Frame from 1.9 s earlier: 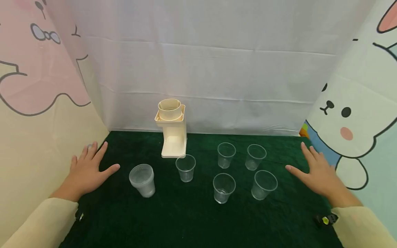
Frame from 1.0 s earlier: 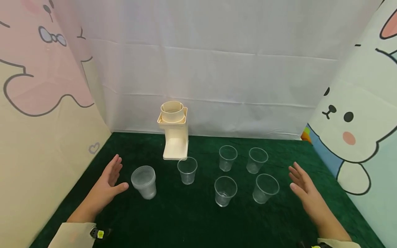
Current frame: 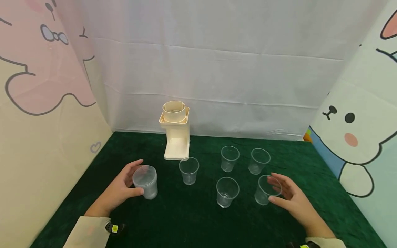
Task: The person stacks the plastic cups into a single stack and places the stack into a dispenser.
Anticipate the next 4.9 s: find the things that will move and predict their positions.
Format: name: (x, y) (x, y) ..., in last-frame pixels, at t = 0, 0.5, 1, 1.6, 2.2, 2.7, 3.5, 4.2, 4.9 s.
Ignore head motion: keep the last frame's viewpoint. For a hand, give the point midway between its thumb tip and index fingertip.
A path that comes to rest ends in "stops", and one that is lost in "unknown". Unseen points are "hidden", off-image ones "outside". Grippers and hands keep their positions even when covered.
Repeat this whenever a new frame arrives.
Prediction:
clear plastic cup: (267, 189) (267, 189) (268, 189) (272, 177) (257, 165) (225, 155) (156, 160) (143, 166) (140, 165)
right hand: (269, 183) (267, 183) (268, 182) (272, 171) (258, 157) (224, 148) (155, 153) (140, 157) (137, 157)

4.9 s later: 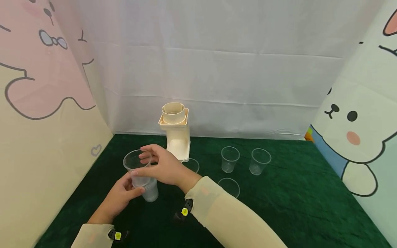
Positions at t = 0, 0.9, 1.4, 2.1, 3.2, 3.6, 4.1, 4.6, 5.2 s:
clear plastic cup: (140, 167) (143, 174) (145, 178) stops
right hand: (136, 160) (139, 167) (141, 170) (145, 171) (146, 169) (159, 168) (188, 161) (215, 161) (228, 174)

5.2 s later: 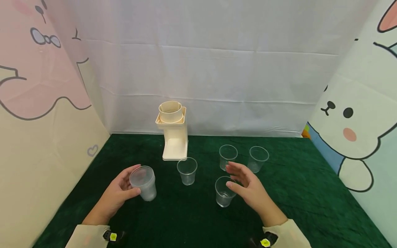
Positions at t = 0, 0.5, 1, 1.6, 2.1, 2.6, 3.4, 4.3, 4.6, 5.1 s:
clear plastic cup: (225, 191) (225, 191) (226, 192) (225, 192) (223, 189) (214, 187) (181, 177) (152, 168) (146, 166) (139, 165)
right hand: (227, 172) (224, 183) (224, 186) (223, 186) (221, 183) (212, 180) (178, 171) (149, 161) (144, 158) (136, 158)

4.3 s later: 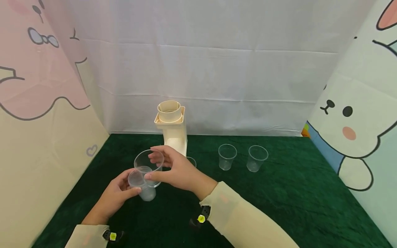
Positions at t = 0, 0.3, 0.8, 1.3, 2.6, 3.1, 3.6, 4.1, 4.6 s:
clear plastic cup: (150, 167) (144, 165) (137, 165) (136, 167) (141, 179) stops
right hand: (147, 160) (142, 158) (134, 157) (132, 158) (138, 166) (145, 166) (163, 164) (206, 160) (233, 161)

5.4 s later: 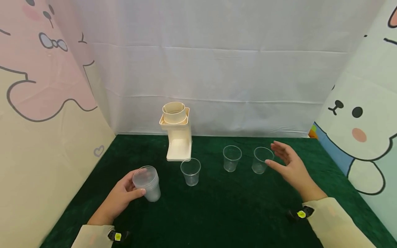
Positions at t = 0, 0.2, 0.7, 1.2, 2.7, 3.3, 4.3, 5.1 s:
clear plastic cup: (262, 160) (262, 160) (262, 160) (262, 159) (254, 159) (244, 161) (221, 176) (195, 165)
right hand: (269, 151) (270, 151) (264, 150) (261, 151) (251, 152) (243, 155) (219, 169) (192, 158)

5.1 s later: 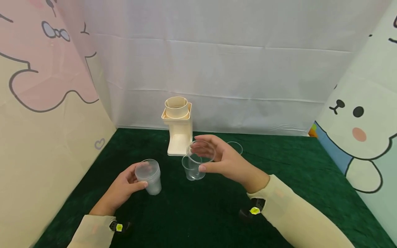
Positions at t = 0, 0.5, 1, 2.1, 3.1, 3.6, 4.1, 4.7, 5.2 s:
clear plastic cup: (200, 159) (185, 155) (176, 152) (149, 148) (143, 162) (144, 164) (147, 166) (148, 172) (148, 172)
right hand: (195, 153) (180, 147) (171, 143) (144, 140) (136, 153) (138, 156) (141, 157) (142, 160) (148, 160)

